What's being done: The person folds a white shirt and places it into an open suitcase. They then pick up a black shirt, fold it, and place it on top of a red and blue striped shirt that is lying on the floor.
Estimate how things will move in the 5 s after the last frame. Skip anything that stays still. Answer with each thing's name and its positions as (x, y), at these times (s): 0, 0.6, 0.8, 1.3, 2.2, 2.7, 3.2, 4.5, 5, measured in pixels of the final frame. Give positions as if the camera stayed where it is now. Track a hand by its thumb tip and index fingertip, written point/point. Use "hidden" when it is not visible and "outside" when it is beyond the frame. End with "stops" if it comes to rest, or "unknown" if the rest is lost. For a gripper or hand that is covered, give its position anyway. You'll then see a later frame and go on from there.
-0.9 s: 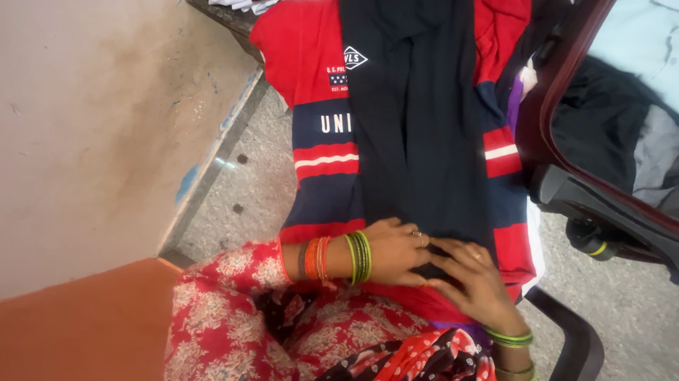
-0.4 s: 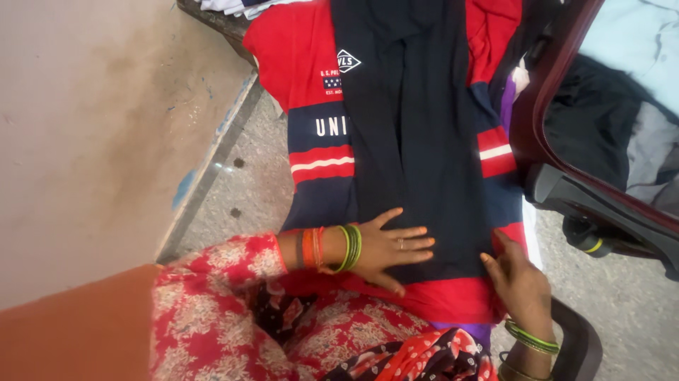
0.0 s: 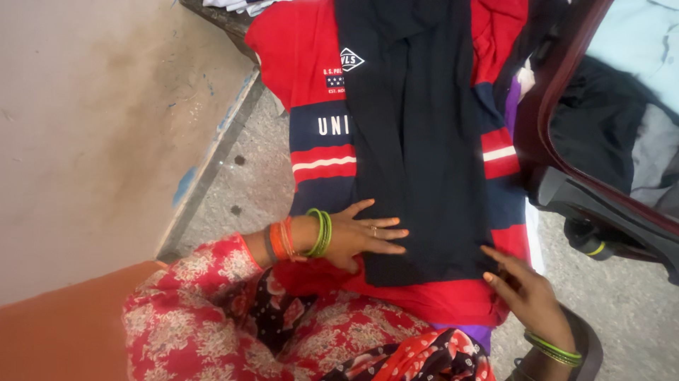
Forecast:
black shirt: (416, 135) (416, 134) (420, 134) (411, 72) (410, 56) (408, 52) (407, 51) (390, 94) (396, 54)
left hand: (350, 271)/(403, 254) (366, 270)/(402, 276) (381, 261)/(409, 264) (362, 94)/(377, 100) (359, 73)/(367, 74) (370, 143)/(351, 119) (350, 153)/(355, 121) (327, 195)/(347, 191) (345, 38)/(350, 26)
right hand: (487, 279)/(486, 248) (490, 271)/(483, 257) (502, 264)/(493, 245) (479, 99)/(479, 84) (463, 82)/(475, 59) (426, 150)/(431, 113) (433, 162)/(436, 126) (467, 212)/(448, 195) (483, 52)/(488, 50)

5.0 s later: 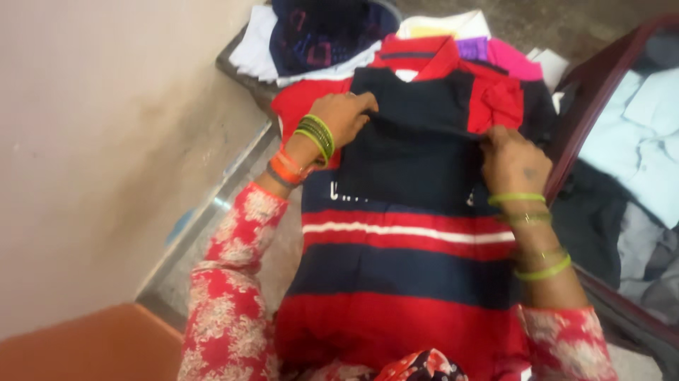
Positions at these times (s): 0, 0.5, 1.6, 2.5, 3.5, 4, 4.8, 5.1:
black shirt: (410, 135) (411, 124) (425, 121) (413, 144) stops
left hand: (366, 119)/(371, 109) (372, 76)/(372, 65) (357, 159)/(358, 155) (355, 169)/(345, 156) (355, 178)/(353, 166) (382, 174)/(381, 153) (408, 185)/(417, 149) (393, 189)/(397, 145)
right hand: (484, 142)/(489, 140) (470, 89)/(480, 80) (475, 183)/(469, 173) (417, 218)/(420, 210) (364, 211)/(360, 194) (422, 212)/(424, 205) (399, 213)/(415, 179) (411, 212)/(415, 182)

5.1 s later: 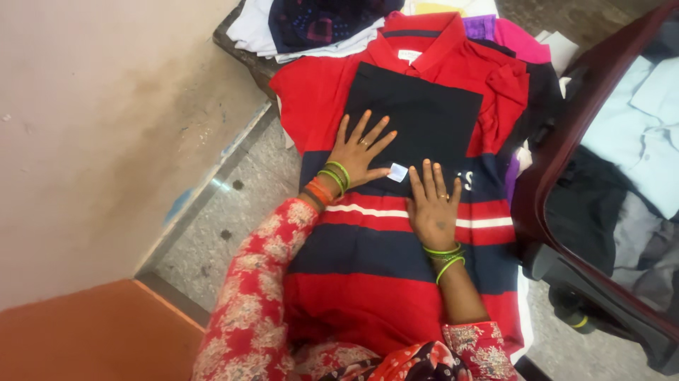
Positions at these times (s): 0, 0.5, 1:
black shirt: (411, 127) (409, 128) (417, 111)
left hand: (390, 175)/(396, 131) (411, 198)/(425, 161) (430, 133)/(417, 125)
right hand: (408, 199)/(413, 168) (423, 193)/(424, 172) (414, 210)/(451, 179)

